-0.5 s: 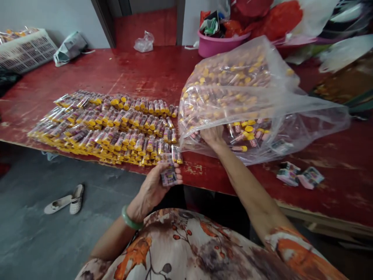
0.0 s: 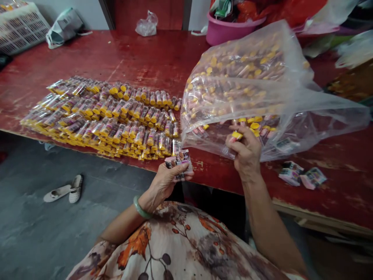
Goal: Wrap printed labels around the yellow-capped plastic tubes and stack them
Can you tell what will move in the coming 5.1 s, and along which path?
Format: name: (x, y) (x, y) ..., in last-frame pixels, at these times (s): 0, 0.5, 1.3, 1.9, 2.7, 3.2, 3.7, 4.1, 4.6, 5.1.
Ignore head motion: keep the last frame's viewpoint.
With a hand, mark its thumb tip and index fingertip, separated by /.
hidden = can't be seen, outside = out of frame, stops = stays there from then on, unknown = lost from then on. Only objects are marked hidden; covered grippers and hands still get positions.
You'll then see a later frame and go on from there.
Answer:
stack of printed label sleeves: (180, 164) (189, 175) (181, 174) (174, 172) (177, 173) (179, 178) (180, 177) (180, 176) (187, 184) (186, 184)
yellow-capped plastic tube: hidden (217, 180) (221, 194) (206, 188) (218, 192) (210, 193) (205, 186) (194, 176) (203, 179) (203, 180)
left hand: (189, 163)/(185, 161) (201, 174)/(201, 174) (195, 170)/(193, 172) (190, 170)/(186, 172) (190, 169)/(186, 166) (191, 170)/(188, 169) (193, 173)/(192, 175) (195, 175)/(192, 173) (204, 190)/(203, 187) (203, 189)/(206, 191)

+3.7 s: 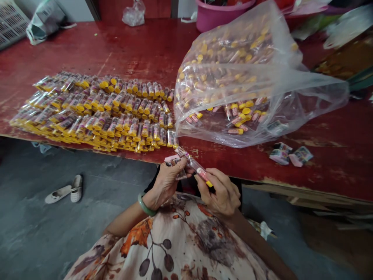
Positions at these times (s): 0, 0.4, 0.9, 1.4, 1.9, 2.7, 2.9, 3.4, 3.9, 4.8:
stack of printed label sleeves: (174, 164) (174, 164) (181, 170) (181, 169) (182, 171) (109, 138) (101, 126) (151, 159) (176, 158) (175, 158)
yellow-capped plastic tube: (199, 170) (188, 161) (196, 164) (196, 164) (197, 166) (118, 129) hidden hidden hidden hidden
yellow-capped plastic tube: (235, 131) (235, 131) (235, 131) (235, 131) (235, 131) (235, 131) (235, 131) (234, 124) (212, 168) (205, 181)
left hand: (187, 159)/(186, 161) (188, 161)/(186, 160) (197, 173)/(196, 171) (196, 171)/(199, 174) (197, 173)/(197, 177) (128, 136)/(126, 138) (109, 128)/(103, 134) (153, 145)/(155, 146) (188, 158)/(184, 154) (186, 157)/(182, 160)
right hand: (197, 177)/(205, 175) (195, 181)/(193, 169) (202, 176)/(201, 167) (205, 177)/(201, 169) (204, 177)/(199, 172) (196, 177)/(193, 177) (195, 179)/(193, 179) (234, 133)/(227, 132) (201, 164)/(205, 158) (199, 181)/(200, 172)

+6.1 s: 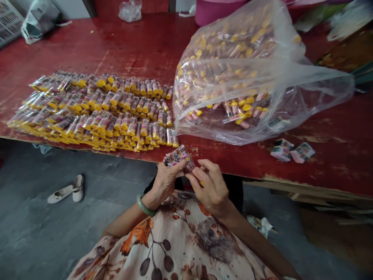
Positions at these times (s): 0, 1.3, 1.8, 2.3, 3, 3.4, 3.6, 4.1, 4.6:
stack of printed label sleeves: (173, 159) (180, 167) (181, 168) (179, 168) (50, 134) (76, 141) (84, 143) (175, 151) (182, 158)
yellow-capped plastic tube: (193, 169) (195, 167) (196, 167) (191, 167) (57, 124) hidden hidden hidden hidden
yellow-capped plastic tube: hidden hidden hidden hidden hidden hidden hidden (222, 154) (208, 157)
left hand: (188, 161)/(184, 159) (197, 175)/(195, 168) (198, 176)/(194, 169) (199, 176)/(196, 172) (82, 133)/(73, 134) unknown
right hand: (192, 175)/(191, 172) (198, 178)/(200, 170) (205, 180)/(199, 174) (203, 180)/(197, 175) (197, 179)/(192, 178) (220, 145)/(213, 142) (229, 124)/(223, 122) (209, 155)/(215, 151) (193, 154)/(197, 150)

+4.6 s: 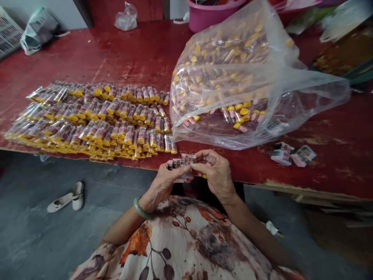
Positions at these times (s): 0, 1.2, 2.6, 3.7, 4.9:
stack of printed label sleeves: (180, 166) (170, 170) (176, 176) hidden (154, 176)
yellow-capped plastic tube: (206, 165) (196, 185) (190, 178) hidden hidden
left hand: (190, 167)/(190, 162) (183, 168)/(181, 168) (191, 183)/(189, 177) unknown
right hand: (191, 163)/(195, 158) (194, 187)/(196, 184) (202, 189)/(194, 188) (195, 184)/(191, 183) (224, 127)/(214, 131)

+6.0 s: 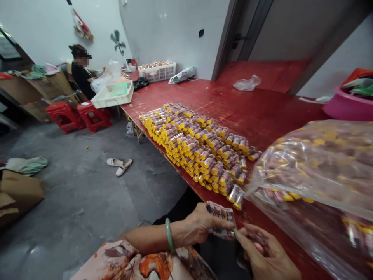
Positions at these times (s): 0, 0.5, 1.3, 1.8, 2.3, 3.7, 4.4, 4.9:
stack of printed label sleeves: (220, 219) (234, 208) (241, 207) (240, 208) (244, 215) (232, 174) (242, 120) (244, 194)
yellow-capped plastic tube: (256, 240) (274, 234) (276, 251) (261, 230) (266, 234) (246, 178) hidden hidden
left hand: (242, 229)/(234, 217) (252, 214)/(245, 209) (262, 216)/(252, 212) (260, 219)/(253, 215) (265, 230)/(258, 223) (258, 177)/(249, 178) (248, 128)/(243, 126) (257, 196)/(257, 194)
right hand: (238, 230)/(247, 227) (254, 221)/(262, 220) (268, 247)/(276, 244) (256, 245)/(274, 235) (275, 256)/(278, 243) (267, 249)/(265, 245) (319, 255)/(312, 252) unknown

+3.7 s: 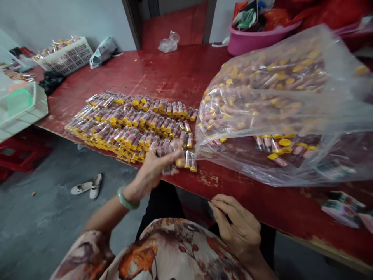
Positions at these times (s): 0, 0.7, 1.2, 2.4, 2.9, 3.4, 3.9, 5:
stack of printed label sleeves: (166, 158) (164, 92) (185, 168) (195, 179) (189, 177) (191, 180) (188, 178) (198, 189)
yellow-capped plastic tube: hidden hidden hidden (229, 202) (228, 206) (224, 203) (219, 196) (215, 193)
left hand: (184, 150)/(182, 151) (173, 98)/(166, 98) (194, 164)/(194, 161) (208, 175)/(203, 174) (203, 173)/(200, 175) (205, 176)/(201, 176) (204, 178)/(199, 177) (216, 198)/(212, 192)
right hand: (214, 203)/(211, 203) (243, 181)/(239, 182) unknown

